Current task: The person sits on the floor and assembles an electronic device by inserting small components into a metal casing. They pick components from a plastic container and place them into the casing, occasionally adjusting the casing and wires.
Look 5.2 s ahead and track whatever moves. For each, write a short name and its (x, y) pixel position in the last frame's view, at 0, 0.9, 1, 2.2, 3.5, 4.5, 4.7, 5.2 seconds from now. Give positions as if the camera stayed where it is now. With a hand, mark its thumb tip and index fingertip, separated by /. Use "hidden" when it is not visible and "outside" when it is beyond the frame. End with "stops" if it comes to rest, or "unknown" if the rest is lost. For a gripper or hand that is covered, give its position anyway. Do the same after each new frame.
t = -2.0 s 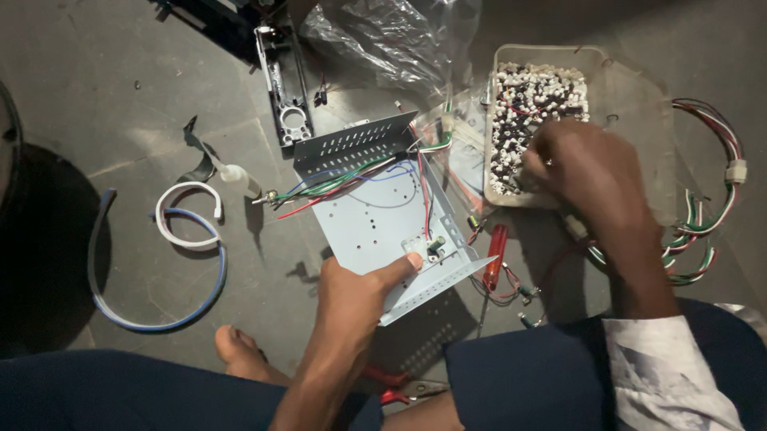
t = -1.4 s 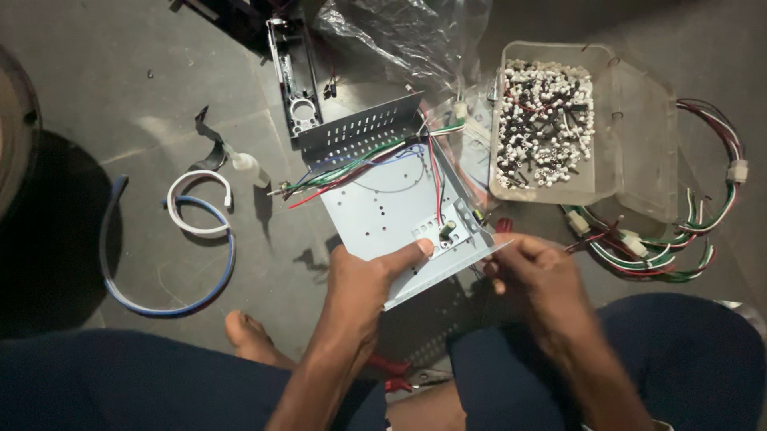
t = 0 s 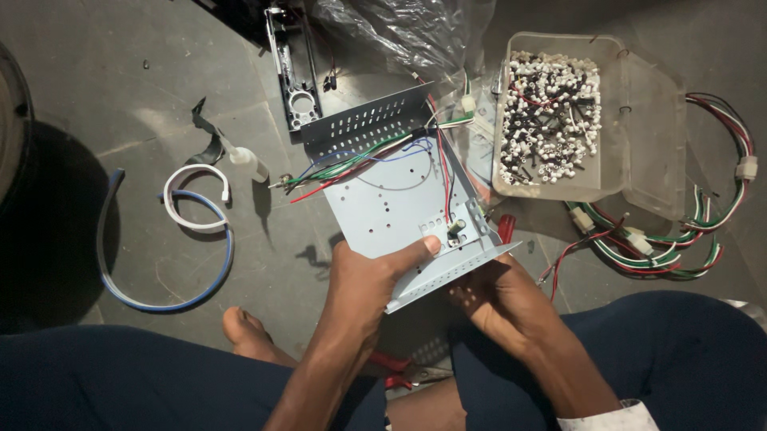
right hand: (473, 250)/(463, 238) (466, 255)/(456, 236) (469, 258)/(458, 235) (494, 233)/(469, 229) (485, 238)/(461, 233) (488, 225)/(500, 235) (489, 222)/(501, 235) (494, 226)/(507, 235)

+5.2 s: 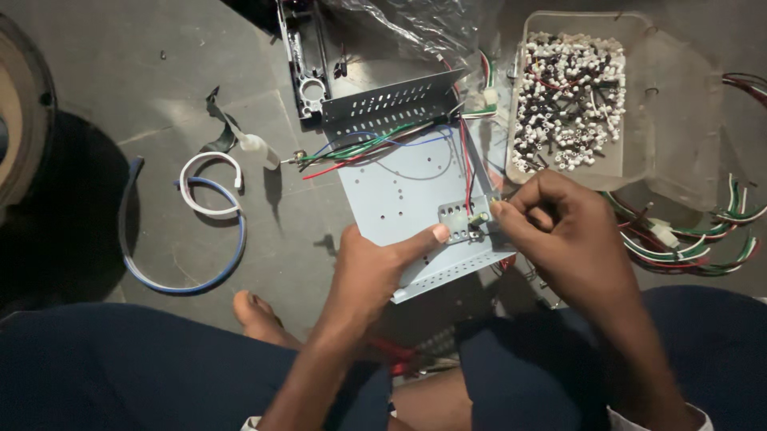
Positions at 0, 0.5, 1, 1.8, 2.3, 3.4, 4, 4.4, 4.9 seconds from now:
grey metal casing with wires and circuit board: (413, 187) (413, 186) (414, 187) (413, 188) (417, 195) (422, 204) stops
left hand: (440, 233)/(429, 224) (440, 234)/(429, 220) (440, 234)/(430, 221) (442, 236)/(430, 224) (446, 242)/(438, 229) (454, 250)/(443, 221) stops

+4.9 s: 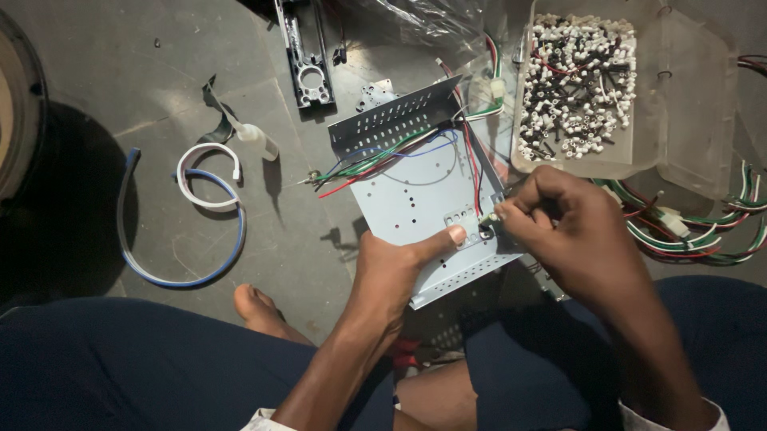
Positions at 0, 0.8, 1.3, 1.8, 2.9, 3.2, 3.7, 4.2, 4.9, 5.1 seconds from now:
grey metal casing with wires and circuit board: (427, 193) (423, 191) (419, 184) stops
left hand: (460, 238)/(446, 218) (454, 237)/(441, 212) (450, 231)/(436, 205) (446, 226)/(435, 202) stops
right hand: (503, 214)/(513, 221) (572, 184)/(558, 181) (518, 225)/(506, 234) (502, 214)/(484, 214) (494, 227)/(480, 217) (497, 225)/(480, 219) (496, 224)/(483, 221) (493, 228)/(479, 220) (495, 226)/(481, 221) (492, 233)/(481, 225)

